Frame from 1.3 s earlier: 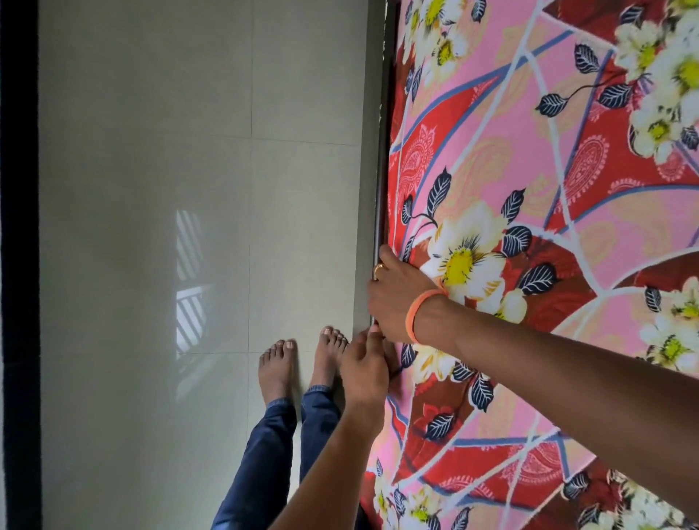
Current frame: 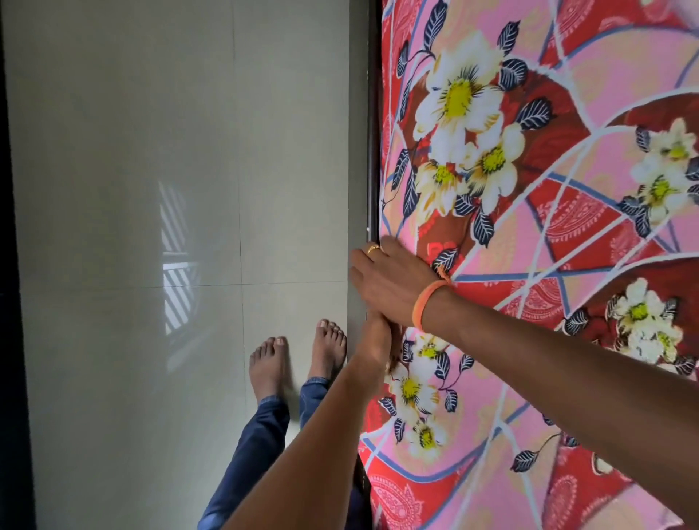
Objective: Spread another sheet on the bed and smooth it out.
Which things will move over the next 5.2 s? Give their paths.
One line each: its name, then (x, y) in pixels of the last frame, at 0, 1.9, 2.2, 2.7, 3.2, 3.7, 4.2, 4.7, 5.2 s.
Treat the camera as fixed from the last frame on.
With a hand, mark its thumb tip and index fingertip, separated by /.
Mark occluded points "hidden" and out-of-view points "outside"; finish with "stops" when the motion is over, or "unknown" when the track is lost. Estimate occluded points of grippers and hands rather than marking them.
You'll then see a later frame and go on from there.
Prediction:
pink and red floral bedsheet: (546, 208) (542, 356) (546, 341) (647, 38) stops
right hand: (382, 277)/(382, 278) (354, 527)/(347, 478) outside/(348, 494) outside/(470, 508) outside outside unknown

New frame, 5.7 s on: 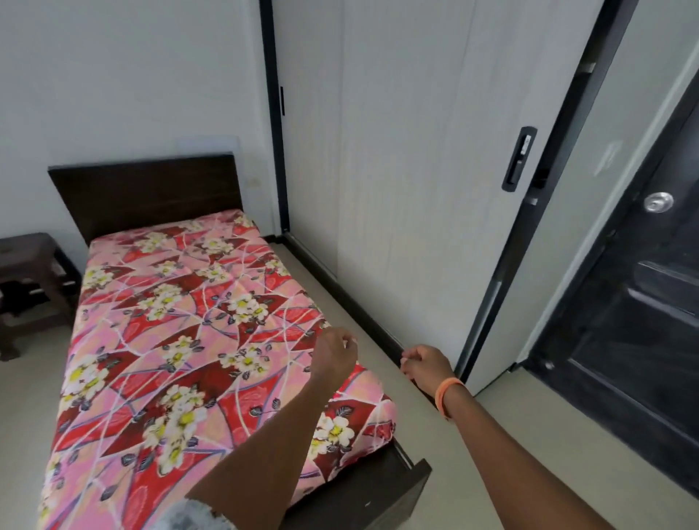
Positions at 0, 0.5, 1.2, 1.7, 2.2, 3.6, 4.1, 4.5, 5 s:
pink and red floral bedsheet: (197, 322) (197, 322) (197, 322) (197, 322) (197, 322) (197, 322) (224, 228) stops
left hand: (354, 337)/(359, 341) (407, 298)/(409, 300) (393, 253)/(395, 257) (326, 213)/(330, 215) (285, 203)/(289, 205) (240, 208)/(239, 210) (248, 213)/(249, 218) (251, 216)/(251, 213) (256, 224)/(257, 226)
right hand: (407, 365)/(404, 361) (435, 309)/(433, 307) (415, 247)/(413, 246) (344, 206)/(342, 207) (302, 194)/(301, 192) (234, 206)/(235, 209) (250, 218)/(245, 219) (247, 217)/(246, 218) (254, 219)/(252, 221)

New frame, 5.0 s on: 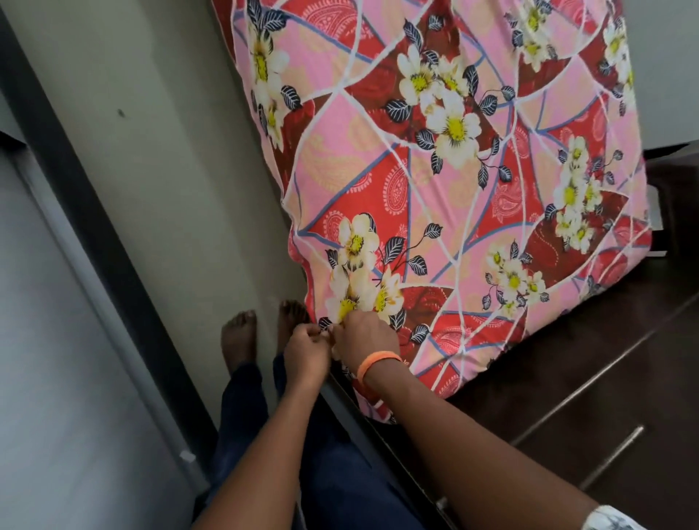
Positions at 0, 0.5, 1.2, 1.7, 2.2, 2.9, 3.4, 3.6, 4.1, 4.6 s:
pink and red floral bedsheet: (437, 169) (431, 173) (423, 174) (418, 168) (413, 174) (411, 164) (412, 161) (412, 159) (412, 156) (395, 107)
left hand: (327, 332)/(323, 332) (331, 335)/(335, 341) (334, 342)/(346, 331) (335, 334)/(350, 333) (323, 330)/(333, 330) (307, 258)/(308, 263) unknown
right hand: (339, 320)/(348, 324) (336, 288)/(327, 287) (345, 344)/(345, 334) (329, 320)/(327, 310) (320, 320)/(310, 307) (282, 223)/(281, 224) unknown

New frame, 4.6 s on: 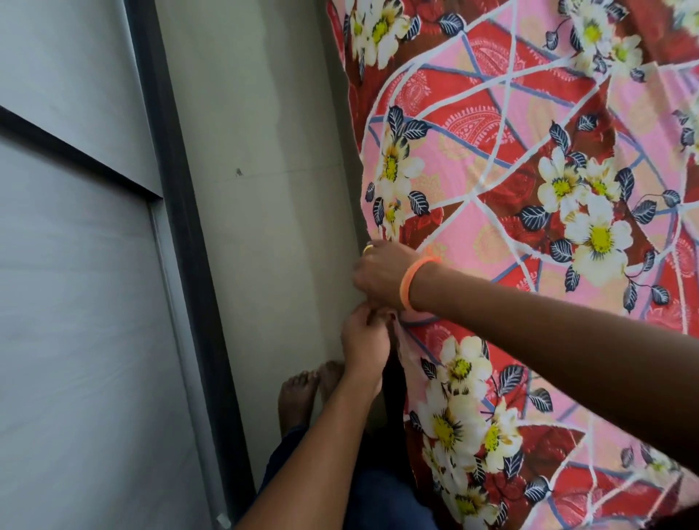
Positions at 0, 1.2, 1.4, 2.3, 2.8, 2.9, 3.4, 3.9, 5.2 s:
pink and red floral bedsheet: (535, 219) (519, 81) (503, 77) outside outside outside outside outside outside
left hand: (388, 318)/(401, 313) (373, 216)/(384, 218) (388, 202)/(400, 207) (369, 91)/(383, 85) (361, 104)/(367, 125) (361, 99)/(374, 119) outside outside/(353, 4) outside
right hand: (374, 282)/(374, 279) (360, 185)/(357, 185) (363, 176)/(365, 179) (350, 74)/(348, 76) (340, 81)/(342, 86) (338, 81)/(340, 84) outside outside outside

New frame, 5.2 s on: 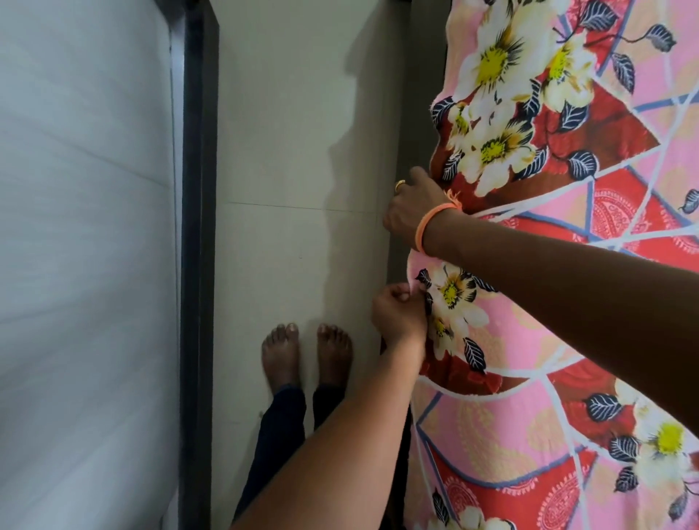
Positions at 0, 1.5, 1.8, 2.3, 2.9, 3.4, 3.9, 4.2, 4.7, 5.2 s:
pink and red floral bedsheet: (562, 317) (609, 231) (634, 188) (612, 127) (629, 109) (628, 107) (615, 103) (652, 57) outside outside
left hand: (416, 286)/(415, 291) (424, 320)/(440, 328) (427, 256)/(436, 252) (430, 210)/(434, 217) (455, 205)/(468, 198) (449, 196)/(467, 199) (458, 205)/(457, 212) (432, 143)/(435, 139) outside outside/(441, 13)
right hand: (411, 219)/(405, 208) (394, 303)/(411, 290) (420, 208)/(409, 193) (421, 150)/(413, 146) (419, 178)/(413, 165) (431, 183)/(438, 173) (417, 173)/(424, 157) (414, 103)/(402, 95) outside outside

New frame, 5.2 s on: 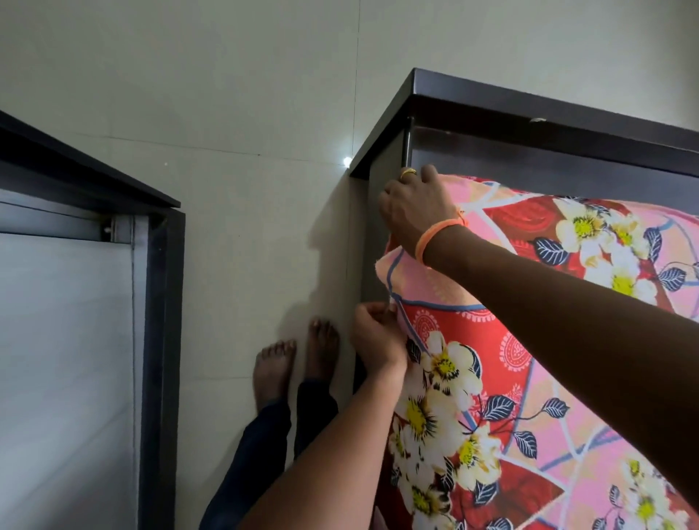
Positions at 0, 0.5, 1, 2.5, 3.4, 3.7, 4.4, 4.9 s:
pink and red floral bedsheet: (524, 399) (561, 354) (561, 350) (542, 358) (526, 341) (530, 332) (532, 340) (630, 346)
left hand: (389, 306)/(383, 311) (390, 367)/(399, 351) (402, 382)/(415, 380) (396, 252)/(384, 246) (430, 198)/(429, 221) (413, 194)/(403, 227) (415, 181)/(419, 209) (447, 184)/(430, 175)
right hand: (391, 202)/(392, 200) (400, 364)/(405, 360) (394, 360)/(393, 343) (393, 200)/(396, 188) (406, 201)/(420, 213) (390, 186)/(407, 194) (393, 161)/(416, 219) (482, 165)/(479, 194)

